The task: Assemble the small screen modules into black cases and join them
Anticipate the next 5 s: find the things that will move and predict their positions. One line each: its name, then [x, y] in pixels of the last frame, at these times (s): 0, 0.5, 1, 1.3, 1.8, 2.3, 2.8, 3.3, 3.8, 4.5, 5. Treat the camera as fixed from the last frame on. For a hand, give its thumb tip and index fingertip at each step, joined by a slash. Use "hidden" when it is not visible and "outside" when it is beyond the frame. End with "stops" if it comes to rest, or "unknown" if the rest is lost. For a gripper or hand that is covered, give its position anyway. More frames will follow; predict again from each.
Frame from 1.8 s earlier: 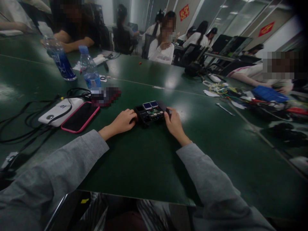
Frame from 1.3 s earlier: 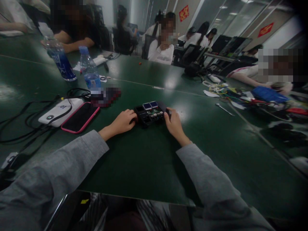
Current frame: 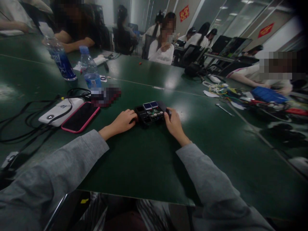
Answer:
right hand: [166, 113]/[166, 108] [165, 113]/[166, 108] [166, 113]/[166, 108] [166, 113]/[166, 108] [165, 113]/[166, 108] [165, 113]/[166, 108] [169, 112]/[169, 107] [174, 111]/[175, 107] [166, 117]/[171, 107] stops

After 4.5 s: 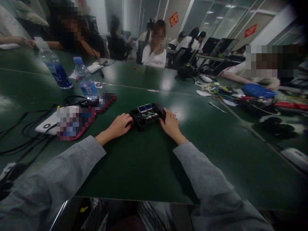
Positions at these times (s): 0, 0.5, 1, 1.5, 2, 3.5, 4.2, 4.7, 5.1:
plain black case cover: [159, 111] [159, 110] [159, 111] [159, 111] [160, 112] [162, 111] [213, 132] [233, 141] [235, 143]
right hand: [160, 118]/[164, 109] [160, 118]/[164, 109] [160, 118]/[164, 109] [160, 119]/[164, 109] [161, 119]/[163, 110] [164, 113]/[167, 110] [219, 136]/[222, 131] [233, 140]/[242, 131] [162, 124]/[162, 114]

